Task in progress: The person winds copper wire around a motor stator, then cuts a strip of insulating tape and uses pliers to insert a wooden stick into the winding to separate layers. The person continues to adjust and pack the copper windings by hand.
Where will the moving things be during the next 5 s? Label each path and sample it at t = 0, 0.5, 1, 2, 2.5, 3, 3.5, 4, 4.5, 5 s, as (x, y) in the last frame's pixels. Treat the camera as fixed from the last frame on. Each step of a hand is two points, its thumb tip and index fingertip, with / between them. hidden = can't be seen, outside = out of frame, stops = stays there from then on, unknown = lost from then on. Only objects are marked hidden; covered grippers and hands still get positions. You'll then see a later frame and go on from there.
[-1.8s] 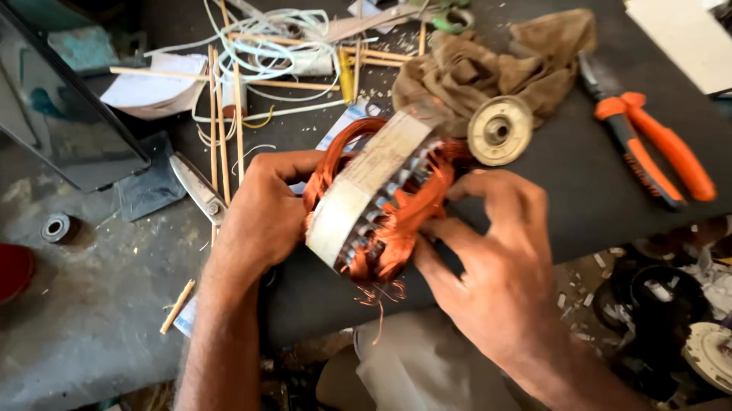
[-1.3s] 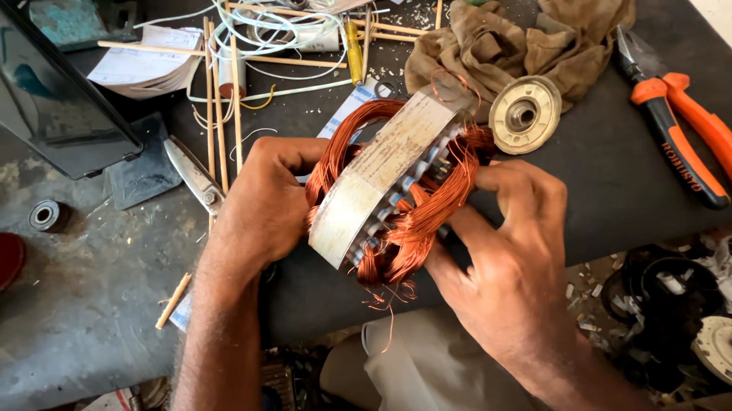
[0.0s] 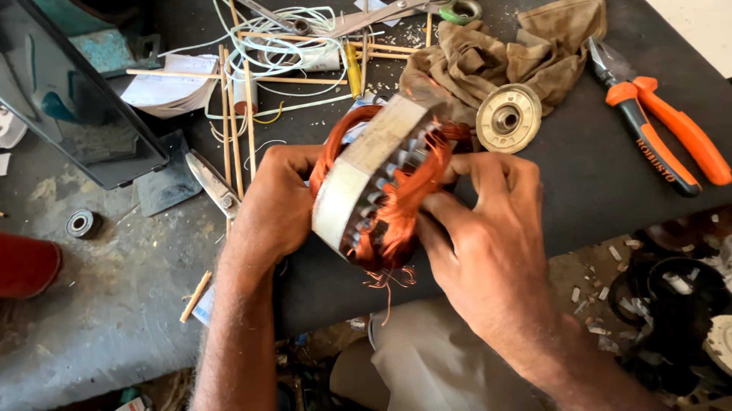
motor stator with copper windings: (383, 183) (388, 184) (387, 185) (386, 180) (425, 193) (367, 226) stops
orange-handled pliers: (646, 116) (646, 116) (646, 116) (646, 116) (646, 116) (646, 116) (646, 116) (648, 95) outside outside
short wooden stick: (196, 297) (196, 297) (196, 297) (196, 297) (196, 297) (171, 317) (123, 362) (212, 346) (266, 349) outside
left hand: (360, 176)/(366, 163) (362, 180)/(366, 169) (365, 182)/(370, 164) (363, 183)/(363, 122) (165, 265)/(154, 247) (164, 345)/(145, 339) (116, 391)/(101, 364) (199, 393)/(204, 334) (236, 386)/(255, 361) outside
right hand: (426, 227)/(425, 200) (424, 226)/(424, 198) (429, 237)/(423, 209) (435, 251)/(436, 219) (453, 249)/(494, 220) outside outside (640, 135)/(680, 126) (721, 312)/(653, 306) outside

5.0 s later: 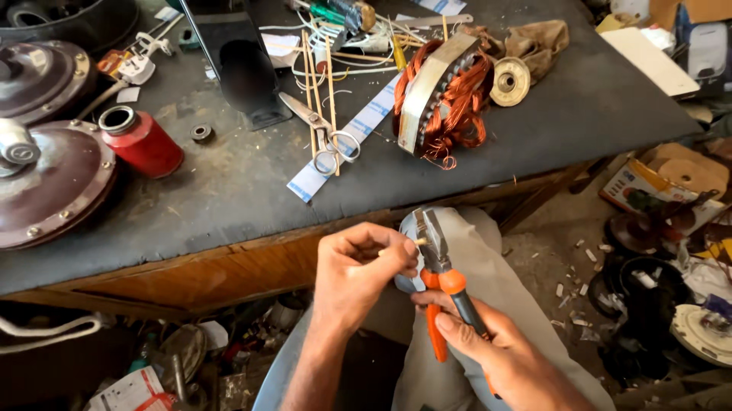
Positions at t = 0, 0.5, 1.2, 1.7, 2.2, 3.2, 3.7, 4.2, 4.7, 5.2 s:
orange-handled pliers: (446, 295) (444, 295) (445, 301) (432, 289) (408, 326) (457, 297) (446, 302) (446, 312) (451, 303) (451, 304)
short wooden stick: (416, 243) hidden hidden hidden (354, 200) (394, 227) (396, 230) (396, 232) (392, 218) (383, 213)
left hand: (407, 245)/(408, 246) (403, 249)/(408, 248) (399, 253)/(404, 253) (382, 243)/(388, 243) (343, 212)/(357, 190) (379, 232)/(394, 230) (380, 233)/(397, 231) (381, 234)/(398, 231) (381, 227)/(396, 214) (379, 226)/(391, 203)
right hand: (443, 319)/(424, 302) (432, 333)/(422, 284) (445, 328)/(443, 309) (432, 327)/(428, 304) (419, 353)/(401, 341) (450, 322)/(436, 294) (439, 330)/(428, 306) (449, 331)/(431, 343) (468, 323)/(456, 342) (457, 325)/(433, 323)

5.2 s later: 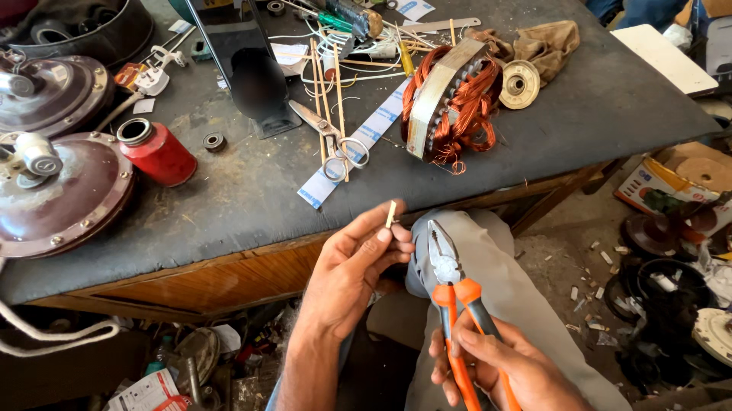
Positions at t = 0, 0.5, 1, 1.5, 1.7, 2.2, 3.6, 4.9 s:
orange-handled pliers: (461, 307) (455, 306) (436, 294) (429, 289) (414, 291) (404, 299) (389, 132) (389, 132)
short wooden stick: (390, 216) (383, 226) (405, 241) (395, 245) (373, 251) (358, 264) hidden hidden
left hand: (386, 229)/(398, 205) (387, 232)/(388, 225) (397, 248)/(397, 243) (393, 253)/(393, 246) (377, 263)/(378, 251) (360, 275)/(359, 262) (500, 264)/(497, 261) unknown
right hand: (467, 328)/(443, 326) (462, 331)/(435, 308) (431, 319)/(413, 304) (413, 332)/(418, 302) (395, 343)/(398, 291) (381, 336)/(378, 316) (514, 259)/(511, 255) (562, 241)/(550, 241)

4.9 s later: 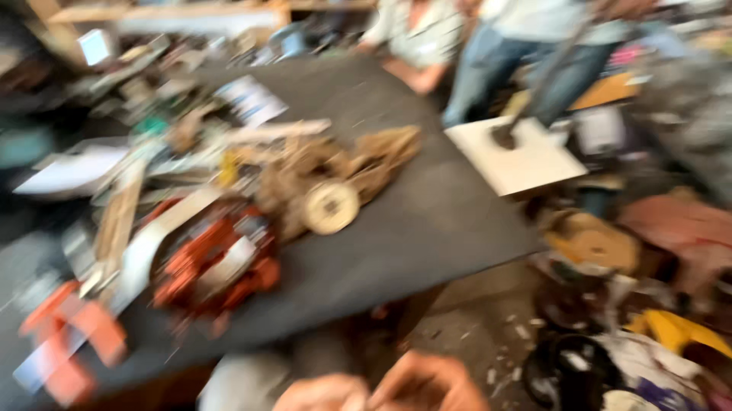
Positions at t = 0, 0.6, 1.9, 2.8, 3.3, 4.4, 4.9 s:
motor stator with copper windings: (204, 257) (261, 225) (261, 242) (263, 244) (262, 247) (260, 243) (252, 240)
right hand: (393, 399)/(388, 391) (293, 280)/(300, 267) (285, 274)/(282, 245) (295, 291)/(280, 266) (299, 297)/(285, 267) (284, 282)/(287, 254) (281, 270)/(288, 255)

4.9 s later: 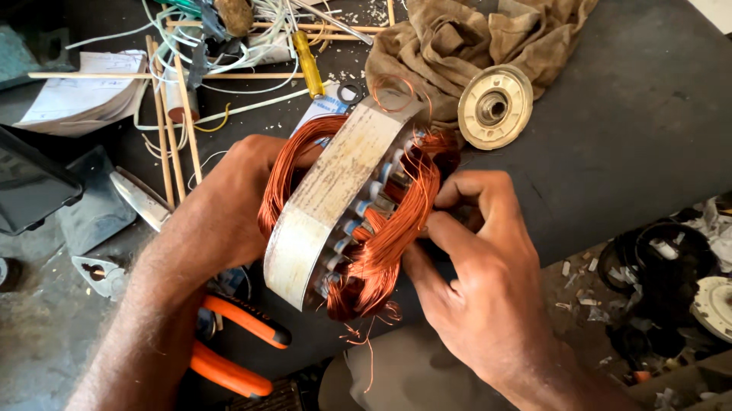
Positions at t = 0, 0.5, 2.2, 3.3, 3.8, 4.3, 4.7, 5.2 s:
motor stator with copper windings: (351, 209) (352, 208) (356, 211) hidden (345, 171) (379, 148) (378, 223) (377, 217)
left hand: (329, 213)/(334, 174) (335, 217)/(346, 167) (329, 216)/(335, 129) unknown
right hand: (407, 249)/(419, 227) (414, 256)/(425, 235) (421, 253)/(437, 235) unknown

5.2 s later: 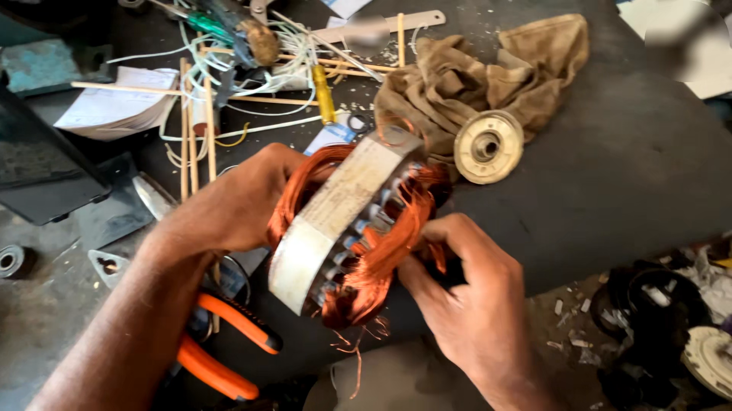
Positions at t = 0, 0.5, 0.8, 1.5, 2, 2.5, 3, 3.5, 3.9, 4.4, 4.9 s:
motor stator with copper windings: (355, 231) (351, 228) (351, 230) (348, 233) (366, 206) stops
left hand: (333, 234)/(345, 209) (330, 233)/(337, 213) (333, 230)/(343, 199) (334, 222)/(354, 185) (180, 300)/(167, 252) outside outside outside outside outside outside
right hand: (399, 257)/(418, 241) (395, 258)/(415, 245) (405, 269)/(404, 243) (405, 273)/(402, 239) (524, 327)/(542, 294) outside/(612, 399) outside outside outside outside/(589, 405) outside

